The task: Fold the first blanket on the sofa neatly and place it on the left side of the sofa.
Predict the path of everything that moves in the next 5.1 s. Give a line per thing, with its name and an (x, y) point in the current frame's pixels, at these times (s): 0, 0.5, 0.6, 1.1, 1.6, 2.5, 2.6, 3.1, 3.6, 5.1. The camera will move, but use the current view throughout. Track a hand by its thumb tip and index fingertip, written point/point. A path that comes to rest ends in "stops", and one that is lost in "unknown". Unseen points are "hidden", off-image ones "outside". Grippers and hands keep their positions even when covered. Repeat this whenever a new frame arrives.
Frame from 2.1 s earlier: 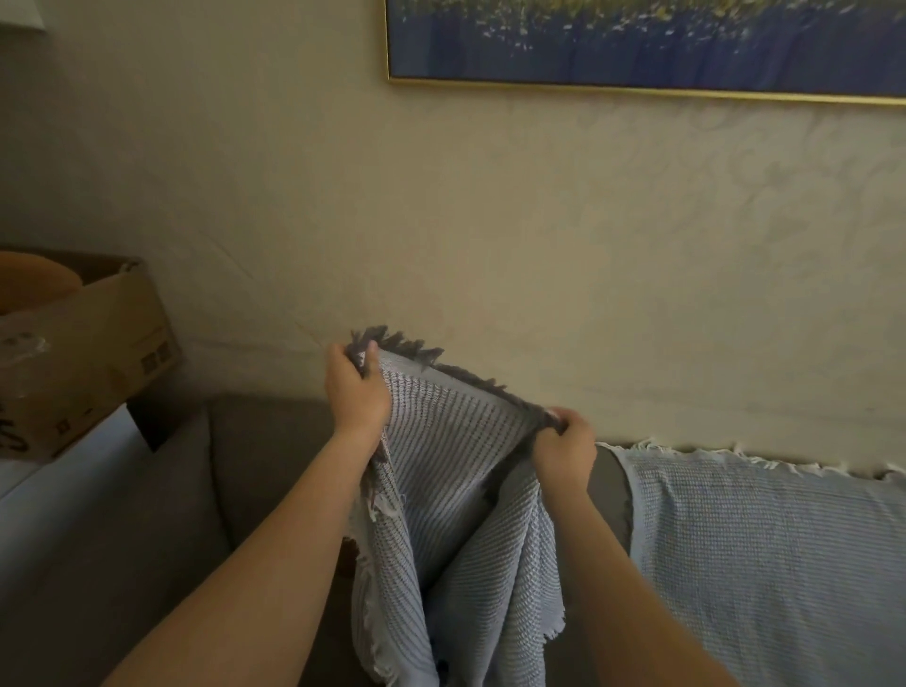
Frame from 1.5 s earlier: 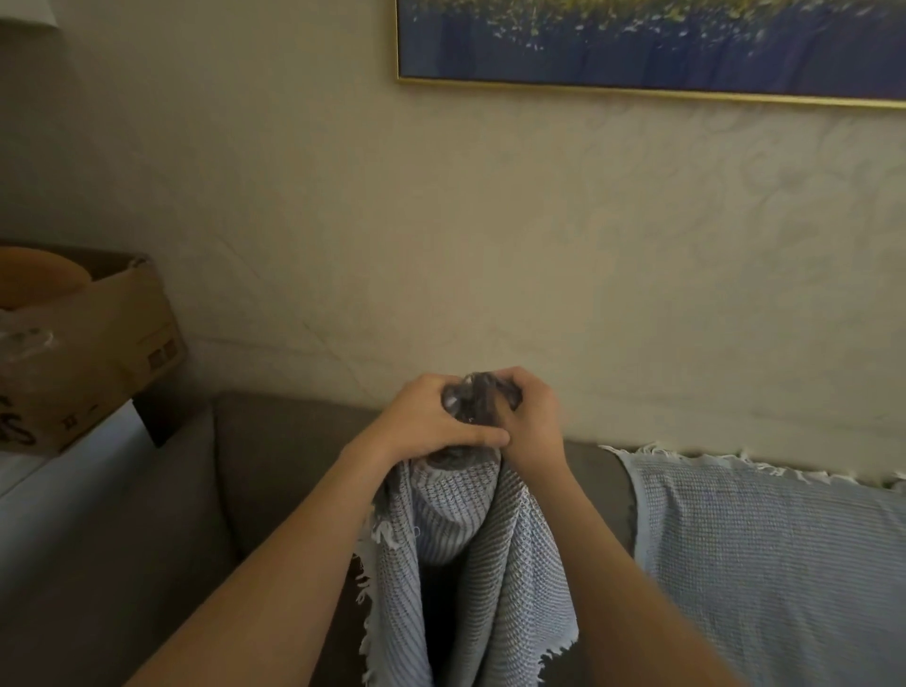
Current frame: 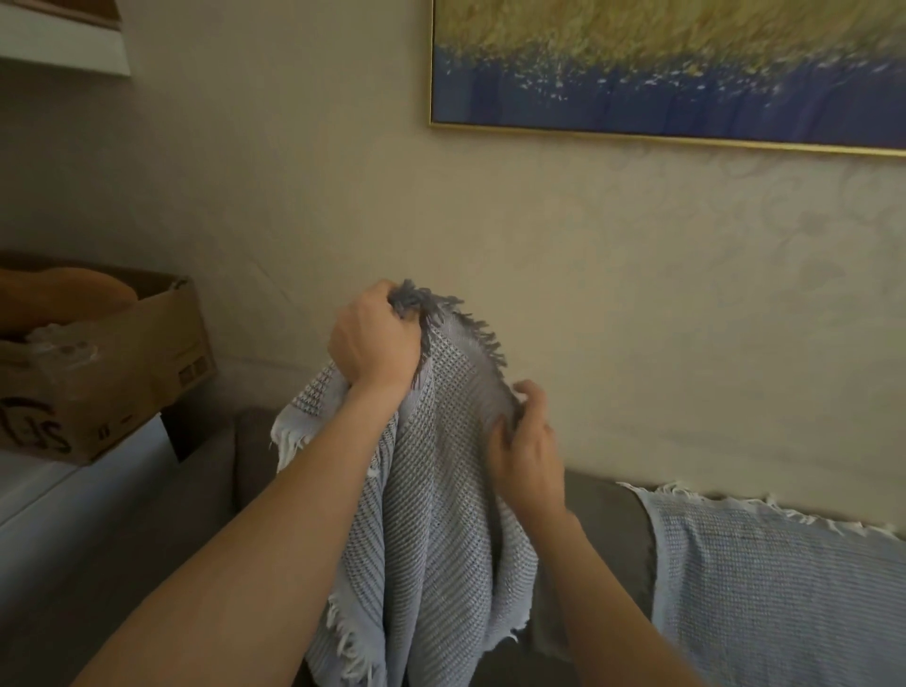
gray striped fringed blanket: (432, 496) (411, 505) (409, 514) (430, 531) (458, 495) (461, 508) (461, 511) (465, 536) (459, 565) (449, 570)
left hand: (403, 294)/(405, 305) (442, 324)/(434, 326) (466, 349)/(441, 346) (480, 393)/(459, 379) (436, 332)/(415, 330) (398, 320)/(394, 319) (399, 322)/(393, 322) (408, 336)/(399, 337) (436, 410)/(414, 409) (443, 399)/(449, 400)
right hand: (502, 418)/(507, 391) (424, 403)/(452, 413) (436, 397)/(460, 423) (460, 475)/(469, 476) (569, 446)/(562, 442) (584, 505)/(581, 512) (588, 509)/(577, 520) (584, 528)/(574, 511) (590, 480)/(589, 440) (487, 560)/(495, 540)

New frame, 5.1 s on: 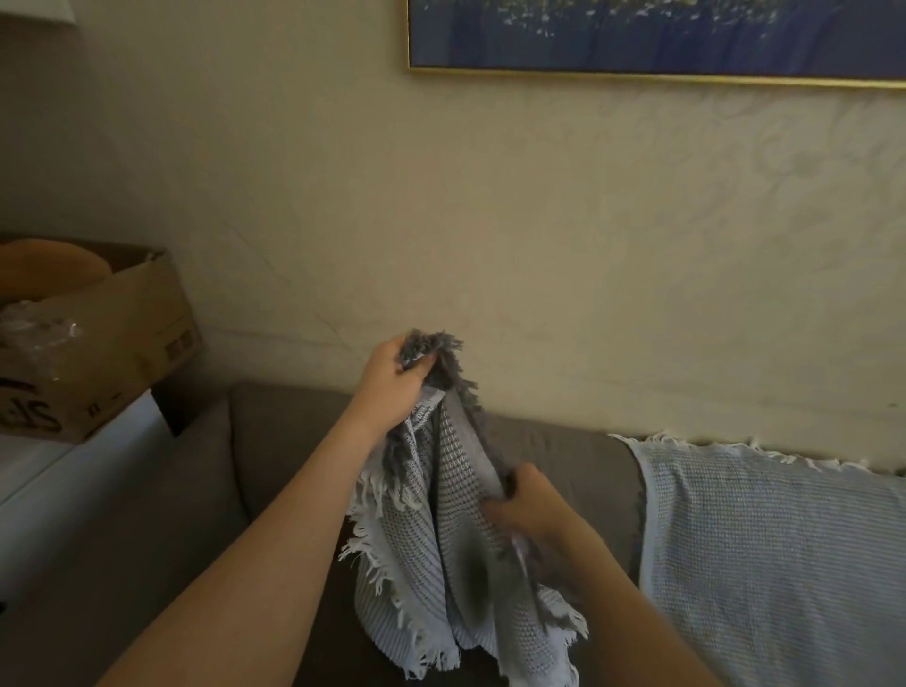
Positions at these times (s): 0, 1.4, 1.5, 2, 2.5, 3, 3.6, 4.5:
gray striped fringed blanket: (450, 517) (437, 516) (434, 516) (436, 519) (435, 507) (445, 496) (448, 511) (454, 526)
left hand: (437, 354)/(442, 354) (422, 342)/(428, 342) (422, 343)/(429, 344) (414, 343)/(423, 344) (405, 330)/(413, 326) (366, 312)/(366, 302) (355, 318)/(358, 311) (357, 338)/(344, 341)
right hand: (487, 507)/(493, 489) (476, 455)/(492, 472) (479, 459)/(490, 479) (479, 470)/(494, 476) (481, 470)/(489, 451) (510, 483)/(517, 486) (554, 560)/(555, 546) (583, 516)/(576, 507)

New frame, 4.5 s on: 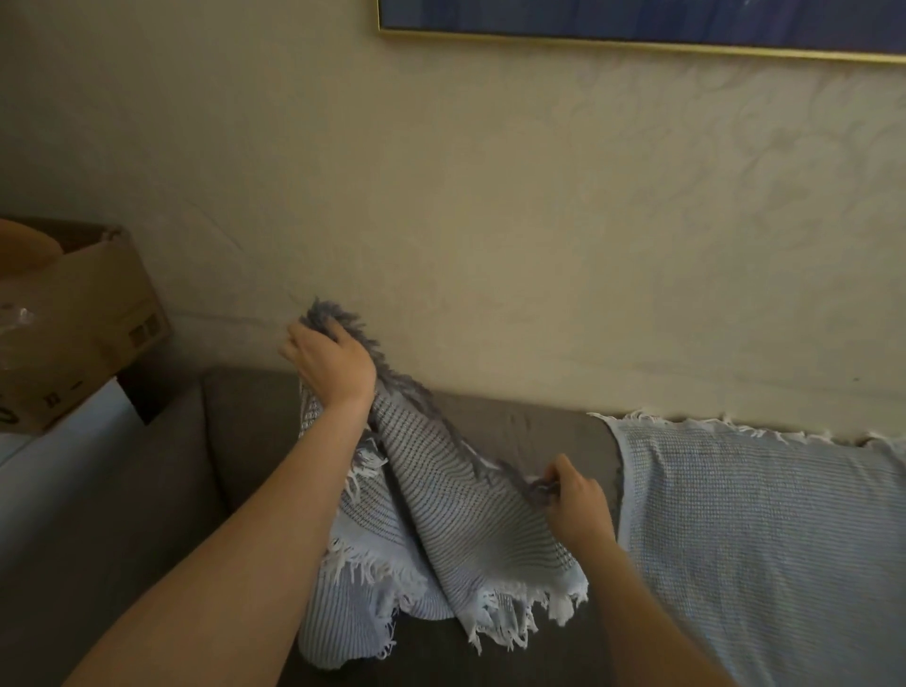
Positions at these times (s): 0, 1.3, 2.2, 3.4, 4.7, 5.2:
gray striped fringed blanket: (432, 510) (457, 535) (453, 542) (452, 518) (443, 527) (436, 533)
left hand: (328, 320)/(314, 324) (475, 423)/(483, 417) (471, 415)/(475, 443) (454, 382)/(460, 405) (451, 422)/(444, 436) (449, 436)/(462, 445)
right hand: (561, 495)/(554, 487) (469, 399)/(471, 399) (483, 411)/(475, 398) (493, 409)/(495, 406) (477, 441)/(458, 414) (477, 459)/(469, 449)

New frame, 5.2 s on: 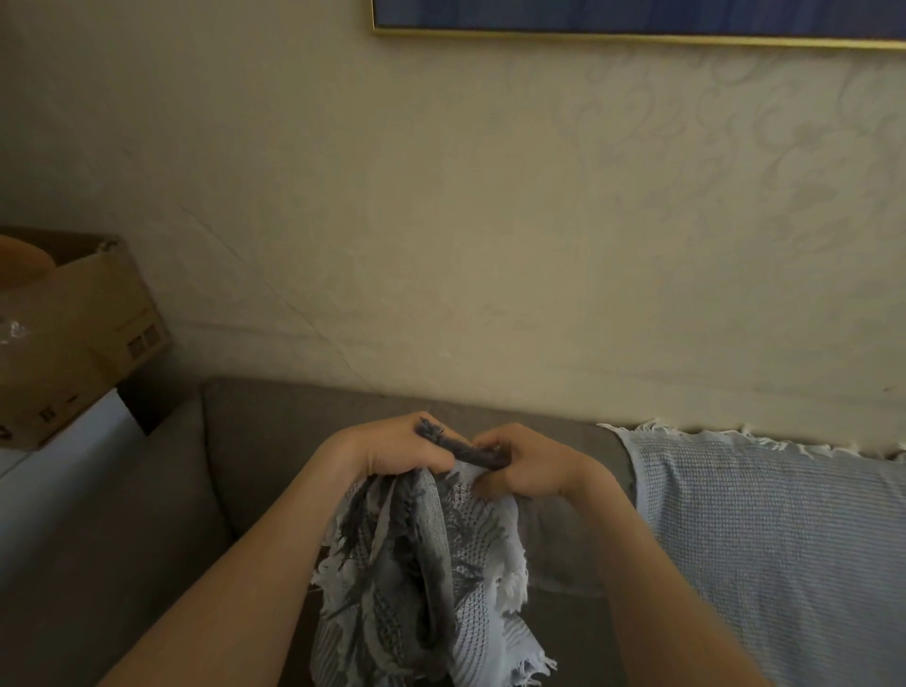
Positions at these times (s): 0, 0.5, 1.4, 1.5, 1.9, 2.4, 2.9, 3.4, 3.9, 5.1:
gray striped fringed blanket: (432, 574) (425, 551) (453, 559) (461, 582) (456, 599) (436, 606) (433, 599) (441, 556) (449, 582) (433, 614)
left hand: (445, 466)/(461, 473) (426, 425)/(401, 428) (422, 436)/(413, 441) (418, 428)/(402, 439) (384, 547)/(372, 505) (339, 475)/(356, 482) (336, 470)/(323, 491) (298, 453)/(287, 475) (400, 468)/(370, 490) (433, 527)/(428, 525)
right hand: (476, 488)/(468, 478) (498, 465)/(520, 461) (504, 440)/(497, 419) (540, 422)/(538, 404) (590, 441)/(586, 414) (544, 453)/(526, 430) (496, 549)/(508, 459) (584, 469)/(591, 503) (499, 493)/(483, 516) (492, 503)/(507, 512)

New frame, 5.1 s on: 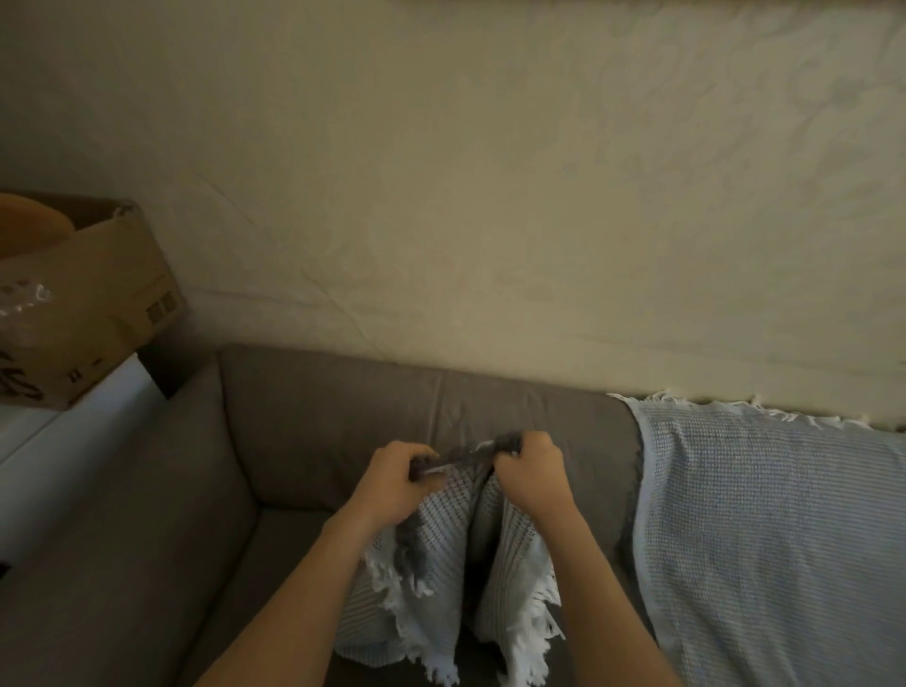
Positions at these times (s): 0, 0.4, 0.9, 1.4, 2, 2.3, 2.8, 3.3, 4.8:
gray striped fringed blanket: (450, 559) (461, 561) (474, 556) (473, 553) (469, 587) (474, 593) (473, 603) (472, 599) (463, 588)
left hand: (449, 481)/(445, 480) (418, 487)/(428, 492) (422, 507)/(432, 513) (428, 474)/(441, 481) (471, 489)/(477, 494) (467, 487)/(484, 486) (467, 478)/(474, 490) (458, 473)/(453, 486) (485, 450)/(485, 442)
right hand: (507, 460)/(521, 468) (516, 453)/(542, 469) (563, 421)/(576, 452) (534, 478)/(549, 485) (495, 455)/(502, 441) (480, 472)/(498, 443) (464, 497)/(483, 466) (476, 501)/(508, 512) (496, 456)/(477, 451)

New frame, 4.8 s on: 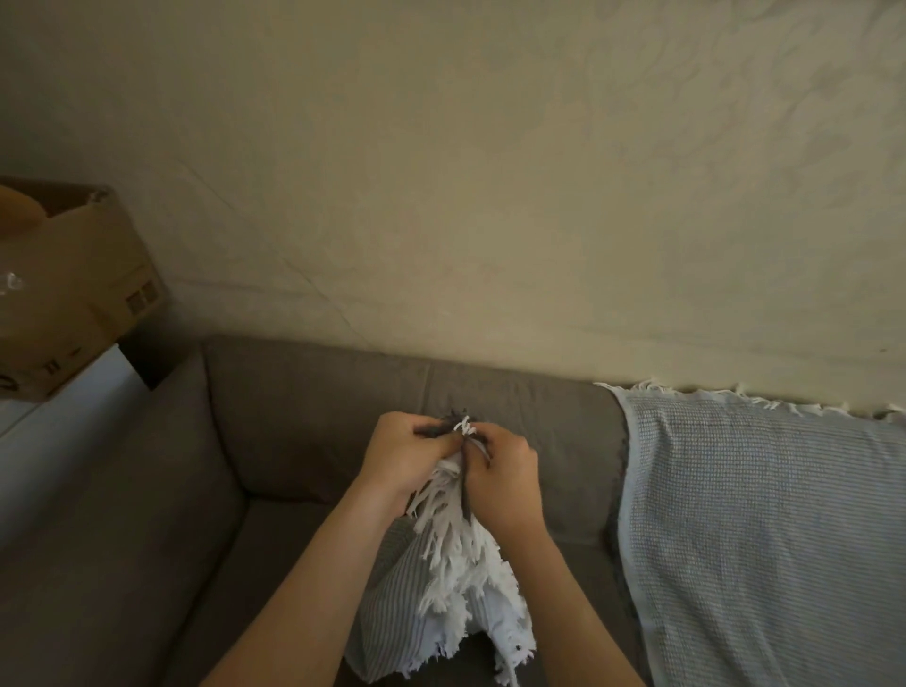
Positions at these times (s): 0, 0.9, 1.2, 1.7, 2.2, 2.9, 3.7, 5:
gray striped fringed blanket: (442, 574) (455, 585) (458, 582) (453, 575) (449, 554) (495, 483) (457, 475) (492, 521)
left hand: (465, 438)/(466, 430) (461, 453)/(474, 447) (461, 454)/(471, 443) (453, 458)/(478, 447) (466, 471)/(493, 438) (444, 396)/(433, 406) (369, 406)/(369, 398) (463, 526)/(450, 507)
right hand: (477, 443)/(458, 438) (466, 451)/(456, 455) (463, 464)/(457, 471) (483, 468)/(459, 445) (489, 422)/(486, 443) (587, 343)/(592, 373) (598, 382)/(571, 368) (546, 404)/(541, 412)

